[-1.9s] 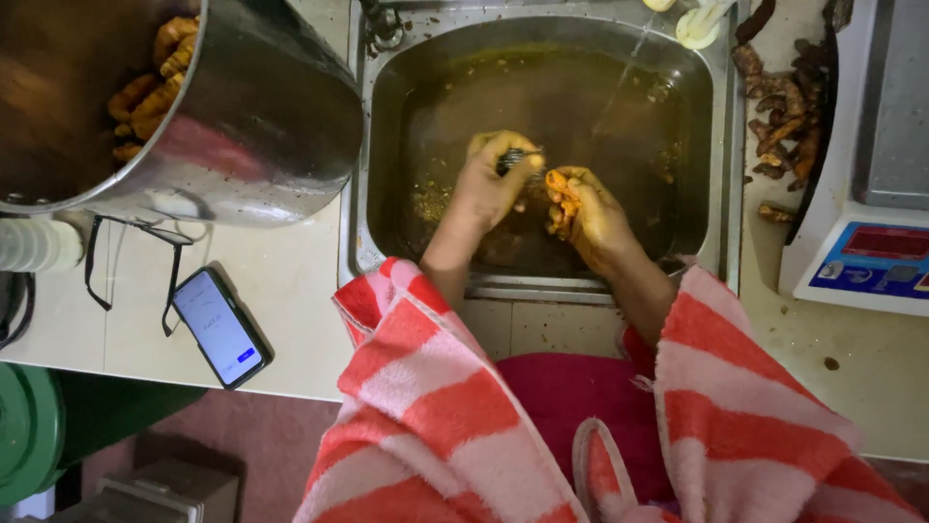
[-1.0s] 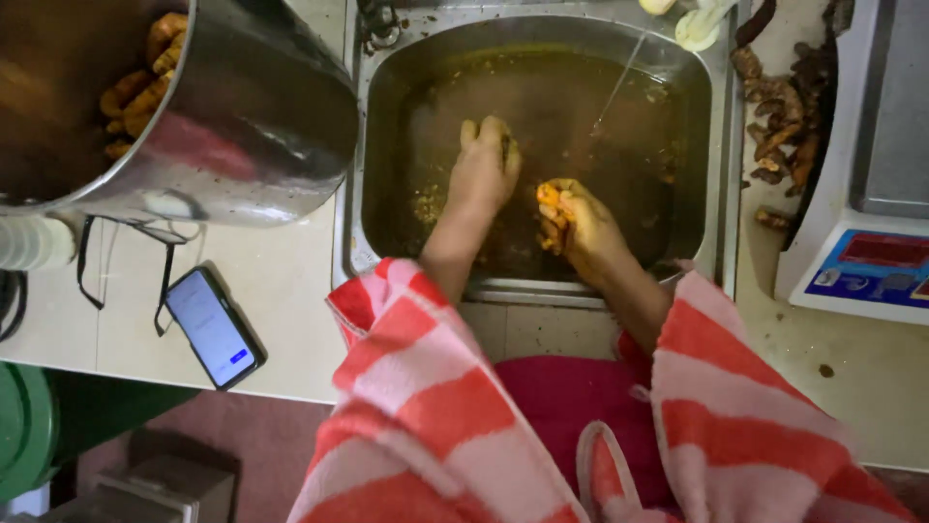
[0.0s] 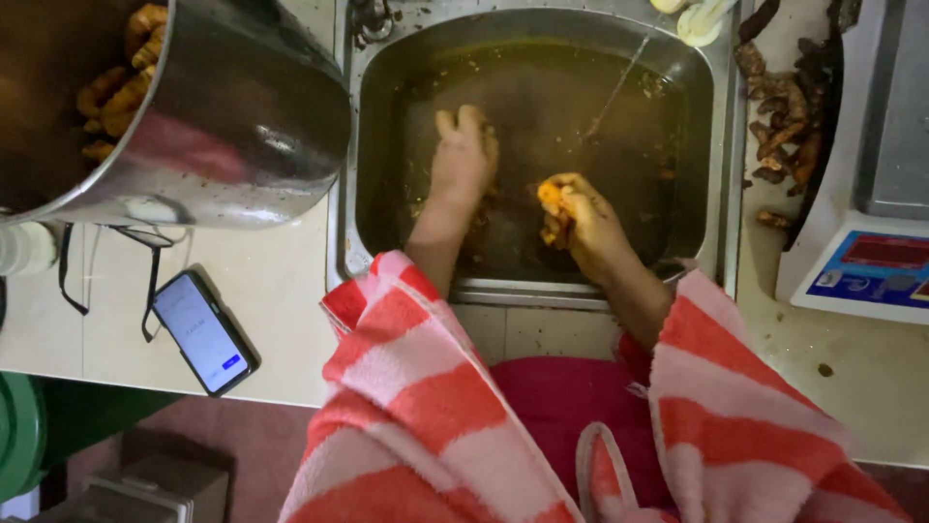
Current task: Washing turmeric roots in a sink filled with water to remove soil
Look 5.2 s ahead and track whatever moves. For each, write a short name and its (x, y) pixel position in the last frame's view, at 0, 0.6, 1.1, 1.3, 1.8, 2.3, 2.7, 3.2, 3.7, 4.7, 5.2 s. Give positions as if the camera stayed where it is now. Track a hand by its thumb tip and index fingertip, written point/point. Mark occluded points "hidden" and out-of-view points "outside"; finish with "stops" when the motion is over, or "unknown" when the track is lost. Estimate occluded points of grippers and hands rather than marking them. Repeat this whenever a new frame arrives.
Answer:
small dark green scrub brush: hidden (543, 159) (553, 165) (524, 154) (515, 148) (546, 171) (498, 184) (436, 202) (432, 199) (441, 195) hidden
handful of orange turmeric roots: (553, 208) (562, 205) (567, 203) (559, 200) (557, 195) (559, 205) (559, 166) (484, 86) hidden hidden hidden
handful of knobby turmeric roots: hidden hidden hidden hidden hidden hidden hidden hidden hidden (561, 169) (574, 141)
left hand: (494, 141)/(479, 117) (550, 178)/(541, 146) (554, 180)/(544, 151) (541, 170)/(532, 142) (527, 167)/(522, 142) (546, 179)/(540, 155) (482, 184)/(477, 157) (444, 208)/(436, 175) (445, 207)/(435, 178) (453, 204)/(444, 179) (572, 175)/(563, 152)
right hand: (561, 190)/(549, 182) (565, 185)/(556, 187) (571, 179)/(561, 177) (568, 182)/(556, 177) (562, 178)/(556, 173) (561, 179)/(554, 173) (555, 171)/(558, 159) (486, 108)/(482, 97) unknown

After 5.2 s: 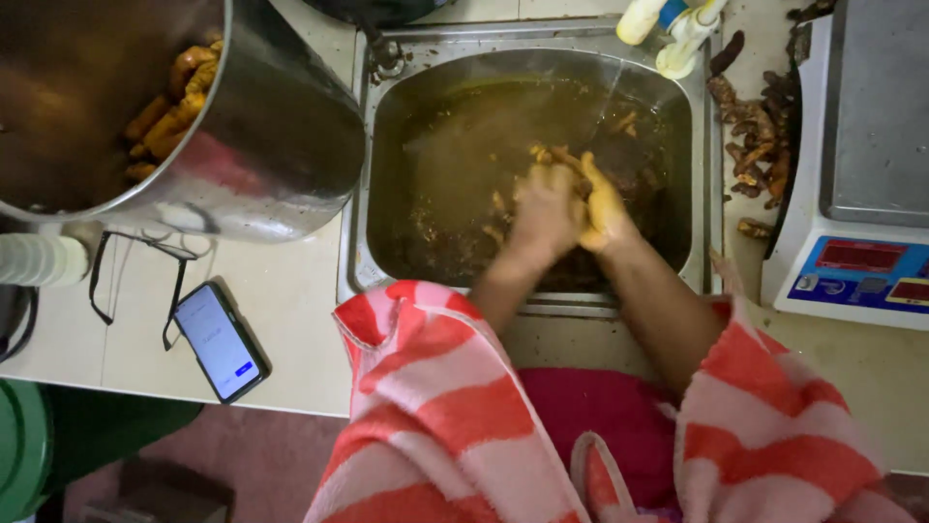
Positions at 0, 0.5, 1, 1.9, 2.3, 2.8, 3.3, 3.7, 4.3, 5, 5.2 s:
small dark green scrub brush: hidden hidden hidden (542, 183) (551, 171) (563, 156) (575, 181) (569, 176) (558, 170) hidden hidden
handful of knobby turmeric roots: (566, 166) (558, 187) (588, 194) (570, 210) (583, 200) (585, 193) (578, 205) (571, 195) stops
left hand: (566, 198)/(557, 177) (505, 172)/(484, 161) (580, 188)/(568, 172) (558, 185)/(547, 170) (563, 166)/(553, 161) (575, 164)/(561, 143) (567, 186)/(567, 166) (506, 189)/(491, 171) (562, 169)/(544, 153) (563, 154)/(548, 155) (560, 151)/(544, 153)
right hand: (580, 156)/(550, 161) (589, 172)/(581, 170) (578, 172)/(574, 183) (565, 177)/(569, 182) (582, 171)/(584, 179) (594, 165)/(589, 183) (566, 179)/(558, 205) (577, 169)/(563, 197) (572, 181)/(566, 197) (575, 185)/(572, 204) (573, 184)/(566, 208)

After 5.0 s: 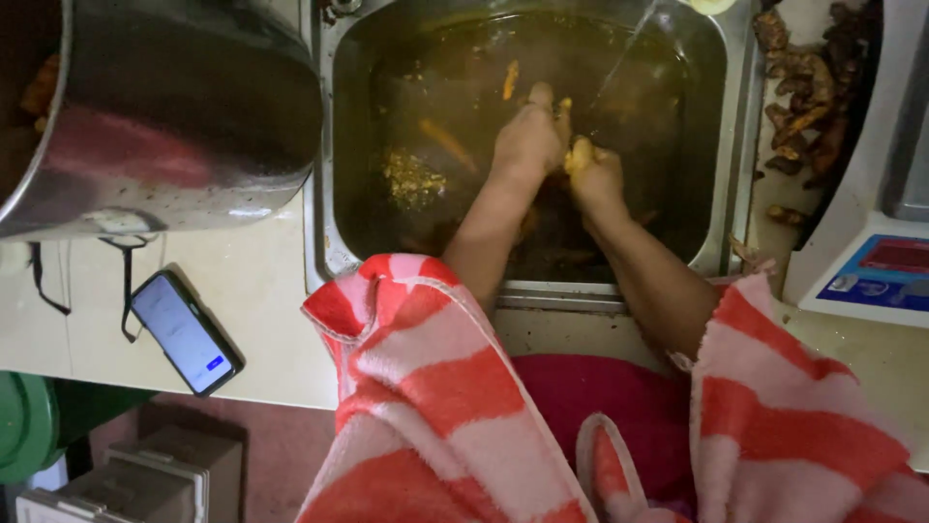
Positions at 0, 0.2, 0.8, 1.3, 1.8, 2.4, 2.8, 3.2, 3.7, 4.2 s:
handful of knobby turmeric roots: (576, 155) (571, 155) (575, 140) (583, 144) (593, 140) (599, 137) (592, 137) (590, 141) (600, 132) (598, 143)
left hand: (565, 104)/(547, 103) (562, 100)/(543, 101) (571, 142)/(551, 142) (575, 125)/(555, 112) (578, 107)/(558, 108) (591, 111)/(572, 108) (580, 99)/(561, 93) (582, 99)/(563, 96) (549, 143)/(526, 134) (592, 131)/(576, 128)
right hand: (579, 138)/(574, 162) (575, 138)/(567, 167) (590, 129)/(574, 156) (583, 130)/(572, 151) (589, 125)/(580, 149) (605, 121)/(597, 147) (600, 126)/(594, 151) (599, 118)/(581, 144) (616, 112)/(600, 130) (605, 133)/(595, 143)

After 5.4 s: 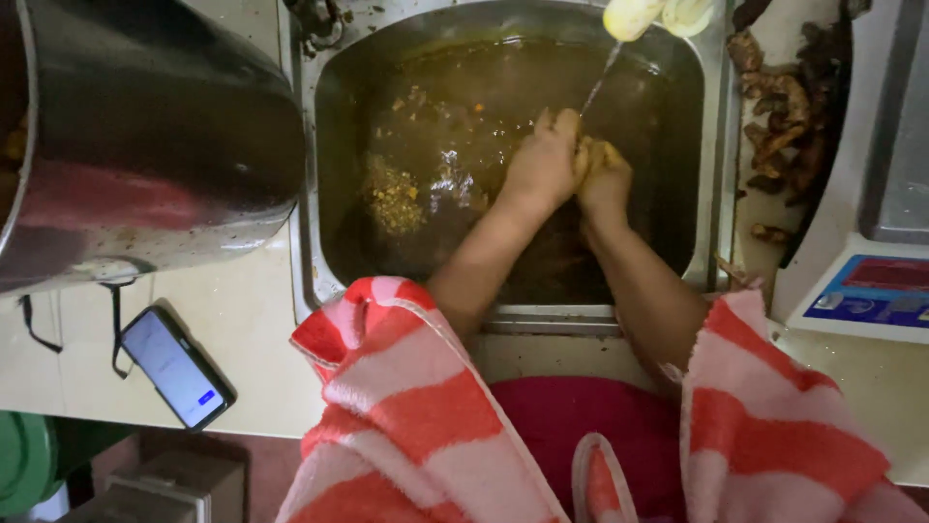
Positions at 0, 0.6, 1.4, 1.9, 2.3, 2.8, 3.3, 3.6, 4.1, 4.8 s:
small dark green scrub brush: hidden (490, 147) (530, 147) hidden hidden hidden (513, 144) hidden hidden hidden
handful of knobby turmeric roots: (588, 154) (564, 167) (565, 168) (583, 165) (568, 167) (569, 169) (570, 170) (581, 167) stops
left hand: (578, 136)/(562, 128) (513, 149)/(495, 142) (551, 140)/(541, 130) (590, 143)/(569, 113) (513, 112)/(483, 108) (582, 119)/(554, 109) (531, 154)/(513, 128) (552, 155)/(541, 140) (575, 148)/(562, 139) (497, 130)/(475, 122)
right hand: (591, 141)/(579, 157) (587, 135)/(563, 153) (565, 143)/(571, 165) (566, 150)/(561, 165) (582, 136)/(571, 150) (551, 165)/(547, 186) (572, 135)/(573, 174) (567, 145)/(578, 167) (569, 137)/(582, 164) (579, 135)/(585, 162)

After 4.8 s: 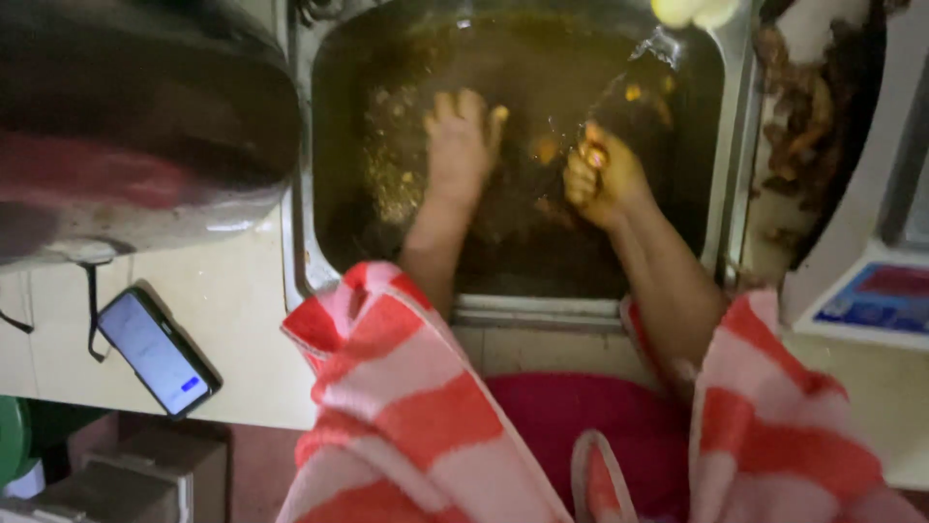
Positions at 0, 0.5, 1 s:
handful of knobby turmeric roots: (594, 155) (570, 159) (558, 149)
left hand: (504, 116)/(480, 106) (564, 136)/(550, 117) (522, 135)/(517, 117)
right hand: (589, 126)/(595, 155) (568, 130)/(561, 156) (570, 132)/(552, 130)

